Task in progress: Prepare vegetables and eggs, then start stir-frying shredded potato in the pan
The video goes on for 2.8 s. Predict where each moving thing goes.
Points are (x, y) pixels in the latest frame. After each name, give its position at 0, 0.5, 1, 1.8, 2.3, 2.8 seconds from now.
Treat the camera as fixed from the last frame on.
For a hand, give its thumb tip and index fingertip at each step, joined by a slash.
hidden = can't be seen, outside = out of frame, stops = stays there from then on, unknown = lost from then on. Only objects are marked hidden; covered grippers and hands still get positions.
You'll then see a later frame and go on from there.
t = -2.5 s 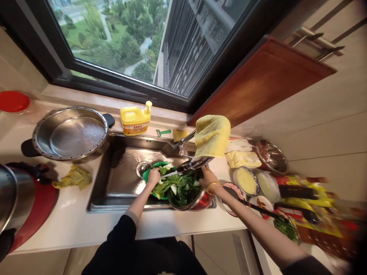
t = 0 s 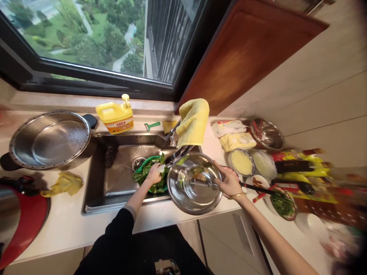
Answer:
large steel mixing bowl: (194, 183) (202, 189) (203, 191) (204, 191) (214, 185) (227, 154)
leafy green vegetables: (150, 176) (150, 177) (150, 177) (150, 177) (156, 176) (159, 175)
left hand: (159, 174)/(163, 166) (184, 168)/(183, 159) (200, 176)/(203, 174) (185, 182)/(185, 178) (159, 175)/(157, 172) (158, 171)/(158, 165)
right hand: (216, 178)/(212, 160) (221, 187)/(220, 168) (223, 191)/(222, 171) (221, 189)/(223, 170) (233, 184)/(235, 169) (251, 159)/(260, 147)

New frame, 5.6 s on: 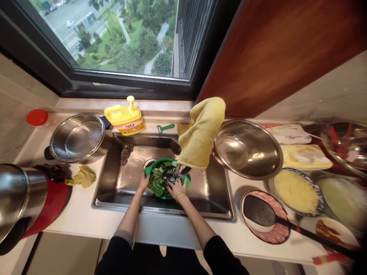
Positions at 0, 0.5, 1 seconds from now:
leafy green vegetables: (163, 179) (163, 179) (153, 182)
green plastic colander: (166, 180) (164, 178) (157, 183)
left hand: (150, 172)/(146, 167) (146, 169)/(146, 167) (137, 162)/(135, 159)
right hand: (167, 188)/(165, 182) (180, 177)/(181, 177) (171, 187)/(172, 186)

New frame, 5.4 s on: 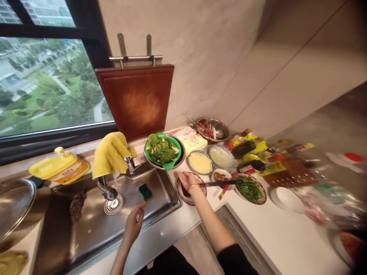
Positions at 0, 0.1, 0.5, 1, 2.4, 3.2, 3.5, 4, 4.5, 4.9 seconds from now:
blue patterned bowl of shredded potato: (200, 163) (200, 163) (200, 163) (200, 163) (207, 162) (172, 187) (149, 202) (138, 204) (141, 201) (142, 200)
left hand: (144, 210)/(147, 207) (144, 211)/(147, 208) (141, 213)/(139, 216) (164, 193)/(165, 191) (192, 163)/(192, 164) (156, 188)/(151, 183) (157, 203)/(141, 189) (146, 203)/(131, 189) (148, 199)/(135, 186) (149, 199)/(136, 186)

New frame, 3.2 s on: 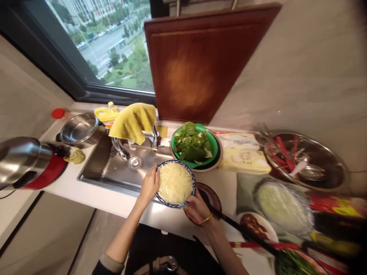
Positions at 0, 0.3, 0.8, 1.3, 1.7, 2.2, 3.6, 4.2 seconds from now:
blue patterned bowl of shredded potato: (175, 183) (148, 179) (142, 173) (146, 173) (147, 173) (146, 174) stops
left hand: (159, 172)/(159, 165) (153, 185)/(148, 164) (148, 178)/(143, 159) (152, 176)/(148, 159) (153, 177)/(149, 159) (152, 177)/(149, 159) (151, 174)/(150, 160) (154, 178)/(150, 161)
right hand: (187, 199)/(188, 182) (158, 193)/(161, 180) (148, 187)/(154, 175) (151, 185)/(158, 173) (152, 185)/(159, 173) (151, 186)/(159, 172) (152, 184)/(160, 169) (152, 184)/(159, 168)

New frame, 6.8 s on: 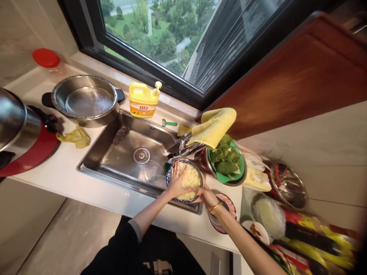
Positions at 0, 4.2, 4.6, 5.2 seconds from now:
blue patterned bowl of shredded potato: (185, 181) (188, 182) (184, 185) (189, 196)
left hand: (195, 191)/(187, 166) (202, 189)/(202, 168) (195, 176)/(198, 175) (191, 186)/(196, 175)
right hand: (197, 192)/(196, 175) (202, 198)/(193, 184) unknown

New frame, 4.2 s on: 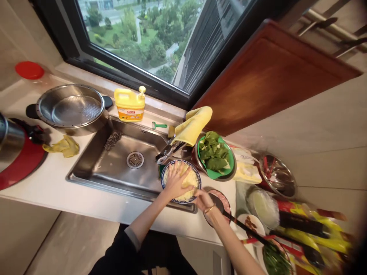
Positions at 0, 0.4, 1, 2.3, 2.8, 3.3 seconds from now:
blue patterned bowl of shredded potato: (181, 182) (175, 185) (181, 195) outside outside outside
small white bowl: hidden hidden outside outside outside (202, 209)
left hand: (193, 187)/(191, 167) (184, 174)/(188, 174) (181, 185)/(185, 173) outside outside (213, 222)/(203, 201)

